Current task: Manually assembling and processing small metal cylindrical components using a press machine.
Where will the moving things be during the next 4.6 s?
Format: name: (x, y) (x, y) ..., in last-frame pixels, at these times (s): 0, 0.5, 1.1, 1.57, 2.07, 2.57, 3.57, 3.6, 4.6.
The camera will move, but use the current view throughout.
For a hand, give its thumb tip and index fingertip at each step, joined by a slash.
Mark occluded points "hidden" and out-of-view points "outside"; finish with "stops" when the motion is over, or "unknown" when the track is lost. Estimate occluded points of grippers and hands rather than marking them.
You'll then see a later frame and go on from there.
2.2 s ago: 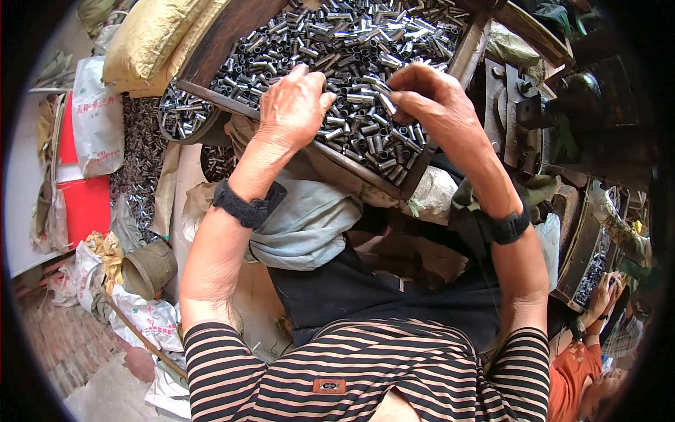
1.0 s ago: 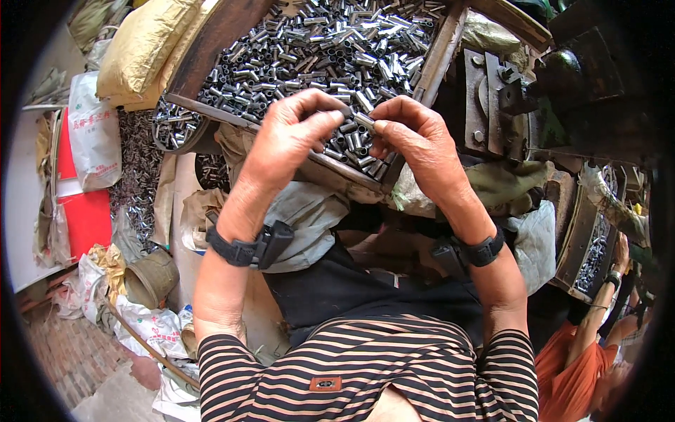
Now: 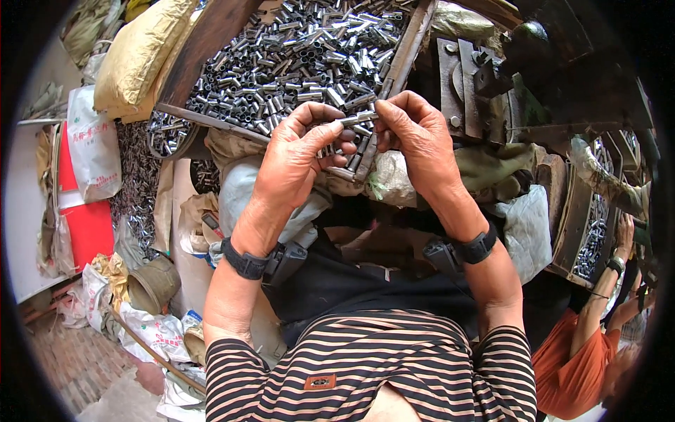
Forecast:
small steel tube piece: (365, 116) (364, 123) (388, 126) hidden hidden hidden hidden hidden (375, 168)
left hand: (336, 122)/(339, 115) (336, 120)/(341, 119) (368, 129)/(362, 117) (406, 139)/(397, 128) (477, 188)/(468, 170) (470, 161)/(484, 171) (418, 159)/(412, 147) (405, 156)/(397, 148) (365, 166)/(362, 171)
right hand: (383, 105)/(379, 115) (383, 106)/(373, 129) (409, 109)/(399, 123) (433, 122)/(417, 120) (443, 139)/(426, 123) (483, 158)/(471, 139) (438, 140)/(431, 148) (430, 142)/(426, 154) (387, 164)/(389, 181)

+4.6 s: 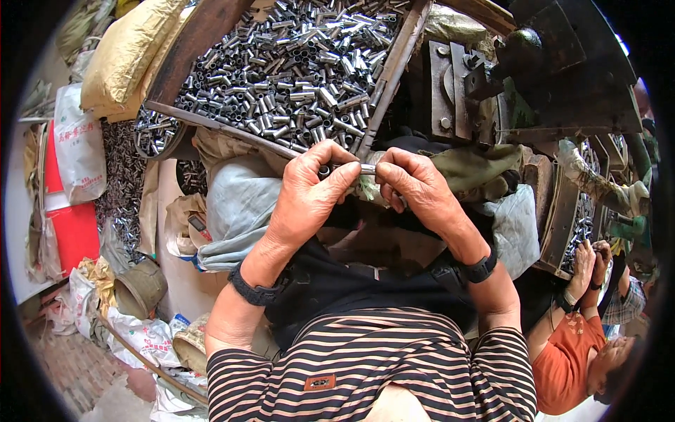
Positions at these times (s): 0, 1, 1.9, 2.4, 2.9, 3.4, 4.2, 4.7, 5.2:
small steel tube piece: (368, 169) (381, 181) (406, 191) (400, 188) (402, 186) (410, 188) (403, 199) (439, 181) (398, 195)
short steel sleeve: hidden hidden (391, 189) (390, 187) (392, 188) (395, 188) (395, 200) (355, 174) (385, 194)
handful of steel sleeves: (324, 170) (337, 180) hidden hidden hidden hidden hidden hidden hidden
left hand: (359, 167)/(356, 172) (373, 177)/(367, 184) (385, 179)/(375, 198) (385, 175)/(378, 201) (396, 174)/(385, 191) (394, 174)/(387, 206) (390, 194)/(373, 204) (342, 172)/(336, 188) (378, 193)/(367, 196)
right hand: (380, 164)/(381, 182) (392, 181)/(394, 195) (404, 197)/(410, 190) (402, 193)/(408, 192) (411, 185)/(413, 197) (408, 195)/(418, 188) (415, 196)/(415, 211) (450, 181)/(449, 197) (411, 190)/(410, 208)

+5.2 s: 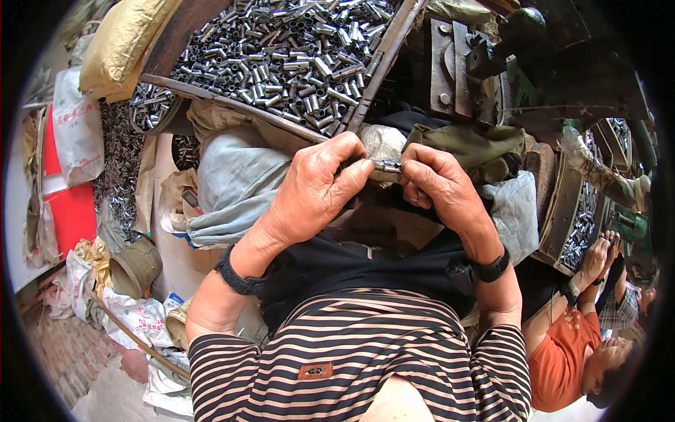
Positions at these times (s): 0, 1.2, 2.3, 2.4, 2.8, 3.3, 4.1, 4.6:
small steel tube piece: (391, 166) (386, 197) hidden hidden (358, 84) (348, 101) (409, 120) (457, 140)
handful of steel sleeves: hidden (355, 188) hidden hidden hidden hidden (368, 135) hidden
left hand: (370, 161)/(359, 165) (385, 204)/(379, 196) (258, 87)/(263, 89) (247, 74)/(247, 72) (267, 77)/(256, 66) (259, 72)/(253, 65) (380, 104)/(384, 104) (444, 132)/(443, 127)
right hand: (406, 161)/(405, 181) (399, 191)/(400, 210) (351, 59)/(356, 48) (351, 59)/(359, 51) (363, 88)/(364, 93) (356, 101)/(354, 107) (430, 117)/(421, 122) (475, 143)/(467, 143)

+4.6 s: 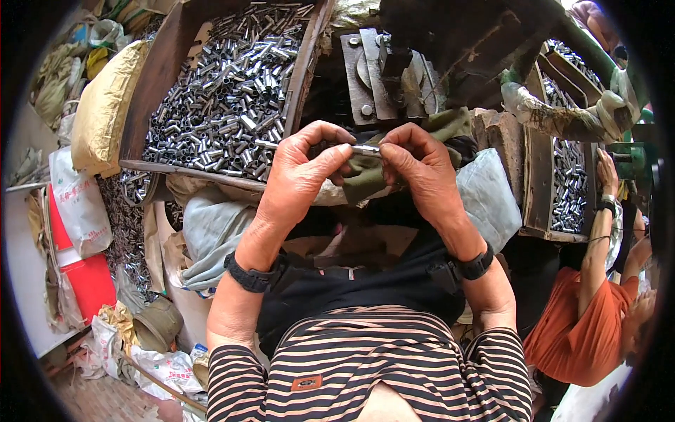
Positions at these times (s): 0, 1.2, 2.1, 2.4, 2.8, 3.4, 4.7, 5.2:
small steel tube piece: (368, 150) (373, 82) (374, 63) (375, 57) hidden hidden hidden hidden
cloth-wrapped green press handwheel: (585, 121) (585, 121) (611, 120) (620, 108) (626, 107) (628, 110) (631, 102) (618, 97)
left hand: (348, 148)/(351, 143) (361, 82)/(360, 81) (382, 53)/(375, 55) (364, 50)/(365, 54) (378, 50)/(377, 57) (361, 46)/(359, 51) (373, 51)/(373, 60) (353, 57)/(344, 67)
right hand: (387, 145)/(383, 149) (588, 128)/(592, 111) (573, 100)/(575, 99) (596, 95)/(589, 89) (604, 92)/(592, 77) (601, 91)/(591, 79) (600, 86)/(593, 76) (571, 96)/(569, 88)

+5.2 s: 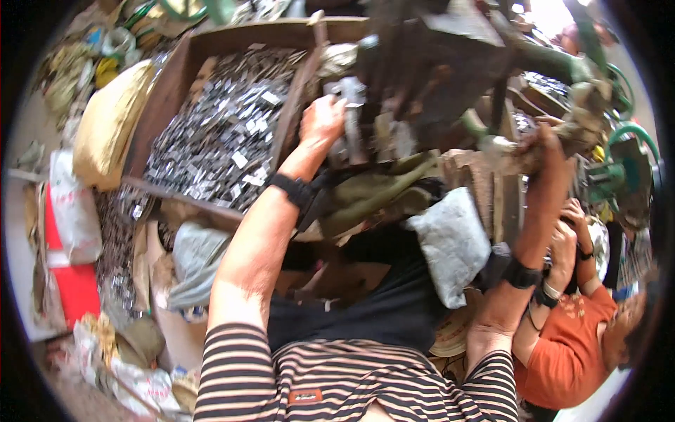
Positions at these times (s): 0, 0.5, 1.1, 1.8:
cloth-wrapped green press handwheel: (578, 124) (534, 155) stops
left hand: (346, 102)/(337, 111) (252, 166)/(249, 162) (209, 149)/(210, 142) (216, 170)/(214, 163)
right hand: (539, 132)/(538, 125) (563, 198)/(563, 185) (356, 149)/(357, 150) (217, 118)/(213, 105)

